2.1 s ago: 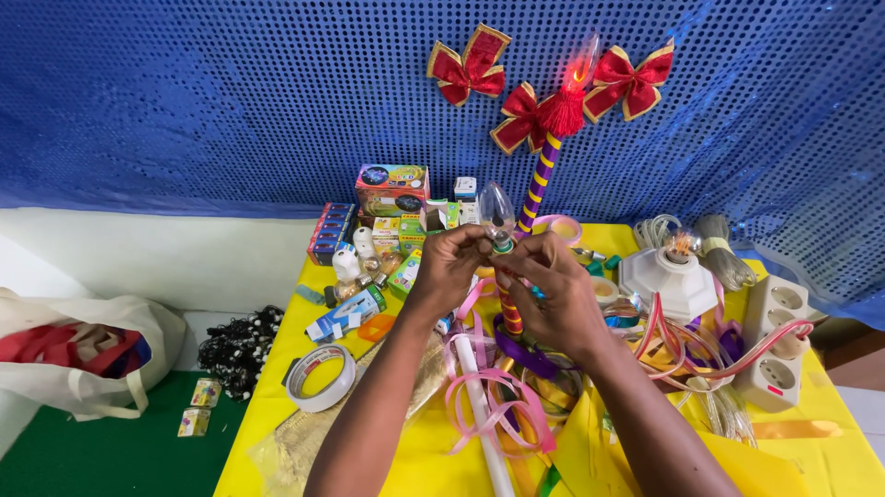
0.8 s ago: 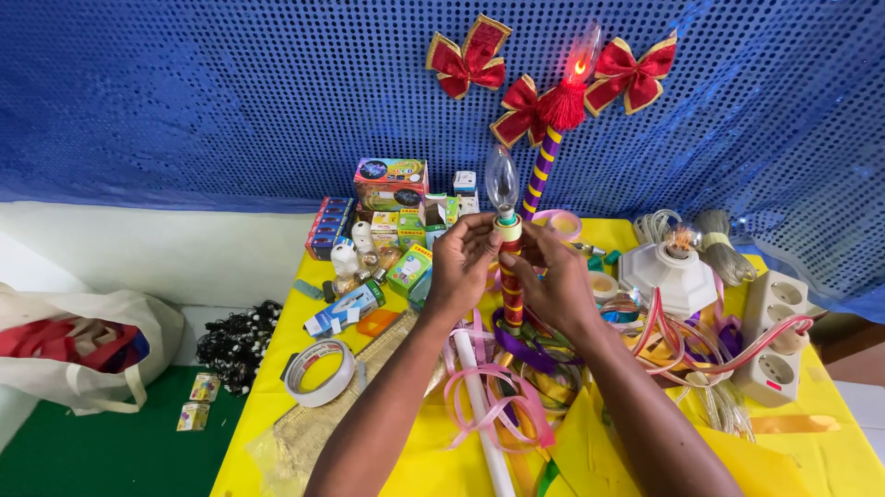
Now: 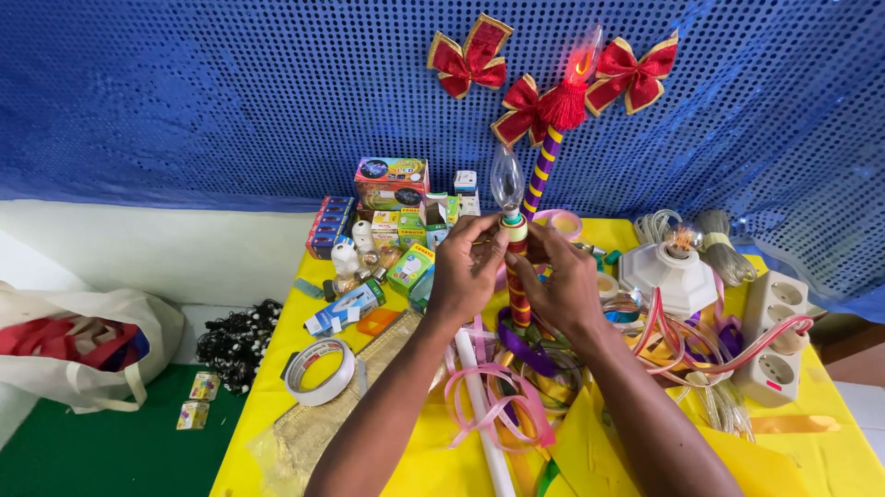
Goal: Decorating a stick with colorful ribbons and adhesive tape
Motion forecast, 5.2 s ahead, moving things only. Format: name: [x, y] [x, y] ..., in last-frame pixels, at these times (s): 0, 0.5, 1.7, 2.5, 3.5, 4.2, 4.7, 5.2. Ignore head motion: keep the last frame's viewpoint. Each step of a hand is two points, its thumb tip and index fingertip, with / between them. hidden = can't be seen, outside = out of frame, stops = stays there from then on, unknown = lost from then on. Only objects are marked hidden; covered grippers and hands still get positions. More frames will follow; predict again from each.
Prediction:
red and gold stick with clear bulb: [517, 271] [516, 275] [513, 278] [515, 285] [503, 279] [504, 275] [506, 278] [495, 271]
cream strip of tape: [514, 232] [516, 243] [537, 228] [547, 225] [554, 217] [564, 213] [574, 213] [560, 216]
left hand: [504, 232]/[506, 216] [516, 244]/[517, 228] [516, 251]/[516, 236] [521, 254]/[514, 234] [504, 246]/[497, 230] [503, 238]/[498, 229] [508, 237]/[501, 228] [489, 231]/[493, 215]
right hand: [515, 257]/[524, 226] [539, 241]/[533, 230] [560, 224]/[552, 232] [582, 215]/[575, 222] [612, 205]/[605, 214] [629, 200]/[622, 208] [648, 201]/[623, 201] [632, 199]/[623, 202]

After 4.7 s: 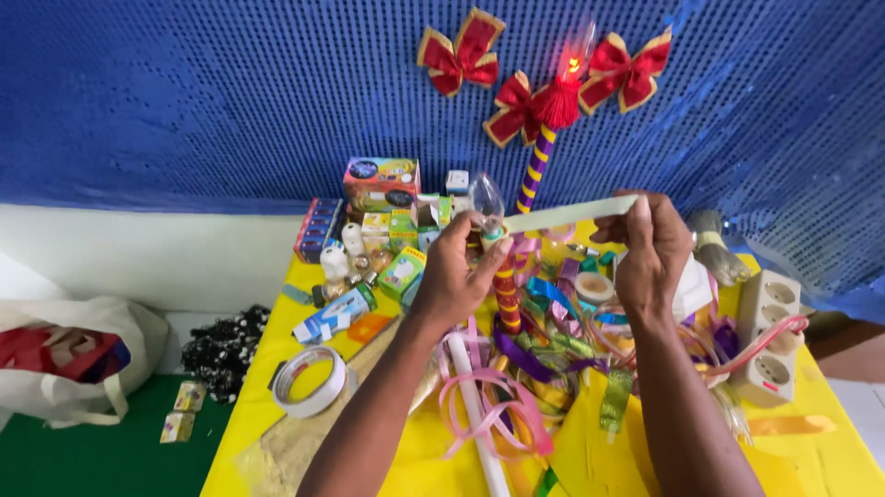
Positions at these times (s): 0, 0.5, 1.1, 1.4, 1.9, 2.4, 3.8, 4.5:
cream strip of tape: [571, 213] [557, 216] [570, 212] [572, 214] [589, 211] [584, 229] [539, 238] [557, 225]
left hand: [505, 238]/[497, 229] [485, 232]/[488, 216] [489, 231]/[498, 214] [488, 239]/[505, 223] [486, 237]/[497, 229] [492, 242]/[501, 233] [513, 257]/[521, 250] [510, 255]/[516, 248]
right hand: [646, 200]/[621, 201] [630, 198]/[621, 202] [642, 193]/[633, 206] [641, 193]/[633, 203] [687, 187]/[675, 199] [671, 228]/[655, 199] [563, 242]/[549, 232] [608, 227]/[598, 215]

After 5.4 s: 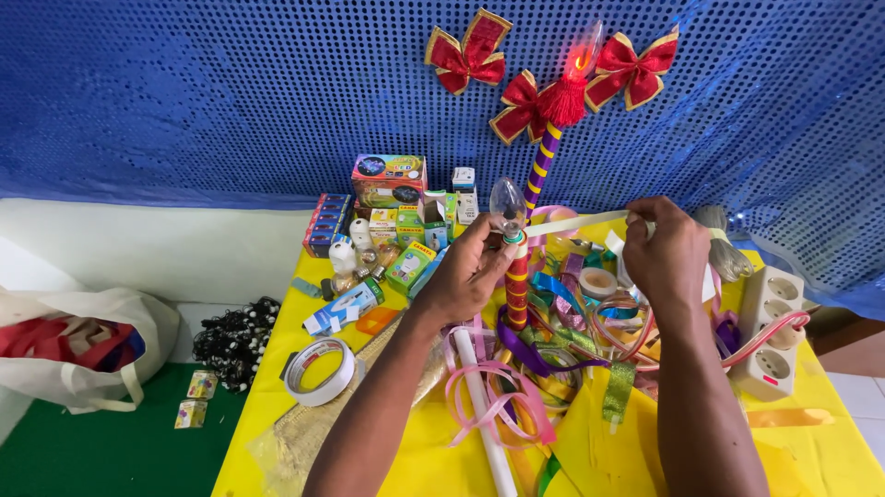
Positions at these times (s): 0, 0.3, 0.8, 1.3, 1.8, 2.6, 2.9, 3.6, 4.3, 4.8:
cream strip of tape: [575, 221] [576, 225] [564, 226] [548, 228] [552, 223] [547, 289] [551, 294] [552, 295] [548, 286] [548, 288]
left hand: [515, 253]/[522, 243] [514, 252]/[521, 241] [522, 254]/[531, 245] [525, 254]/[533, 245] [519, 249]/[529, 239] [523, 250]/[532, 238] [521, 251]/[532, 240] [529, 264]/[538, 254] [518, 249]/[528, 230] [518, 251]/[527, 230]
right hand: [637, 218]/[631, 211] [636, 227]/[632, 222] [543, 243]/[540, 207] [562, 227]/[555, 234] [576, 225]/[564, 213] [534, 252]/[543, 248] [537, 252]/[541, 242] [534, 261]/[550, 246] [532, 245]/[527, 250] [536, 242]/[533, 242]

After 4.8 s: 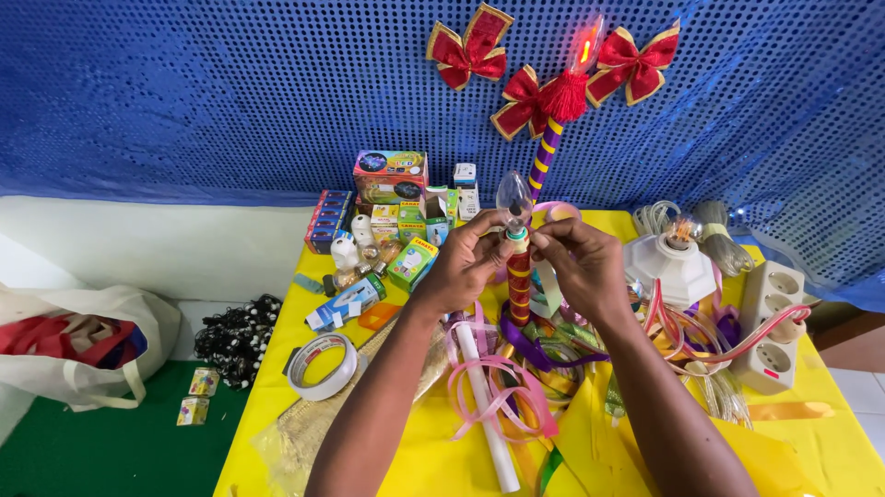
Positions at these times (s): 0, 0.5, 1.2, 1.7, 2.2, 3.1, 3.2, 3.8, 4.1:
cream strip of tape: [549, 283] [551, 282] [530, 241] [525, 232] stops
left hand: [519, 246]/[528, 225] [516, 244]/[521, 225] [517, 235]/[522, 215] [510, 232]/[512, 215] [509, 232]/[513, 217] [518, 236]/[522, 219] [511, 233]/[514, 217] [513, 236]/[517, 215] [524, 234]/[522, 220]
right hand: [537, 238]/[533, 238] [535, 240]/[539, 222] [529, 241]/[535, 225] [533, 241]/[529, 248] [538, 238]/[538, 245] [533, 238]/[535, 238] [534, 240]/[530, 249] [532, 239]/[537, 222] [523, 245]/[530, 210]

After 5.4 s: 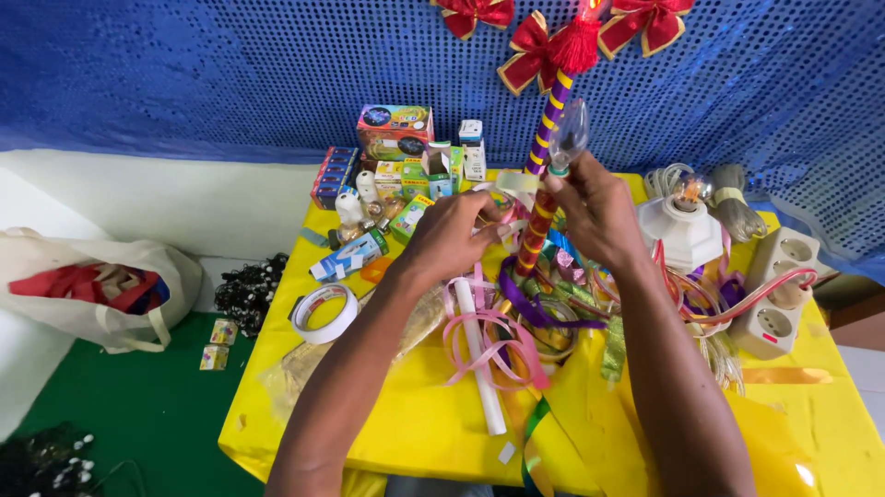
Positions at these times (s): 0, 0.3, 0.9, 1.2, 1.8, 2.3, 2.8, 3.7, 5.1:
red and gold stick with clear bulb: [545, 207] [542, 170] [556, 178] [571, 265] [546, 311] [546, 315] [547, 316] [545, 315] [553, 323]
cream strip of tape: [516, 184] [531, 143] [535, 157] [525, 217] [493, 254] [491, 260] [493, 256] [492, 258] [514, 275]
left hand: [502, 230]/[498, 222] [546, 302]/[548, 295] [598, 441]/[609, 409] [561, 388]/[551, 382] [396, 273]/[412, 268] [366, 263]/[368, 244] [349, 253]/[354, 252] [346, 253]/[352, 249] [519, 264]/[533, 248]
right hand: [549, 181]/[550, 178] [552, 139]/[546, 132] [574, 123]/[569, 135] [563, 206]/[556, 207] [529, 264]/[524, 274] [524, 263]/[519, 275] [525, 261]/[517, 271] [525, 257]/[510, 262] [534, 260]/[522, 250]

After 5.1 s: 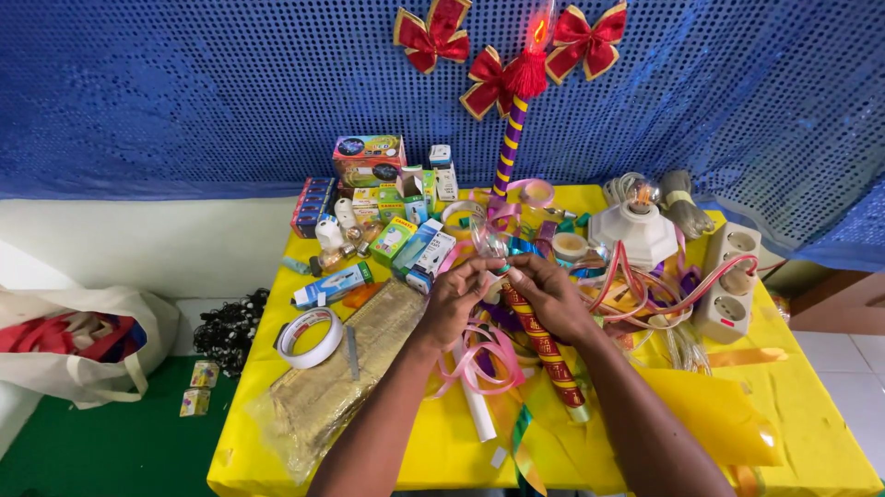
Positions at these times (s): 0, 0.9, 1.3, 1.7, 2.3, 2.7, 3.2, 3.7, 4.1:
red and gold stick with clear bulb: [532, 329] [538, 350] [530, 350] [517, 348] stops
cream strip of tape: [492, 286] [497, 306] [494, 297] [490, 275] [483, 260] [488, 264] [479, 265] [491, 266] [488, 264]
left hand: [495, 274]/[507, 259] [488, 280]/[493, 279] [491, 276]/[489, 281] [493, 279]/[490, 282] [476, 273]/[481, 279] [482, 278]/[487, 283] [492, 284]/[492, 279] [494, 280]/[485, 267] [485, 282]/[485, 285]
right hand: [510, 270]/[498, 262] [506, 286]/[503, 284] [514, 283]/[511, 279] [506, 263]/[502, 260] [505, 253]/[498, 246] [507, 285]/[503, 269] [494, 271]/[490, 273] [521, 253]/[515, 247] [512, 268]/[506, 274]

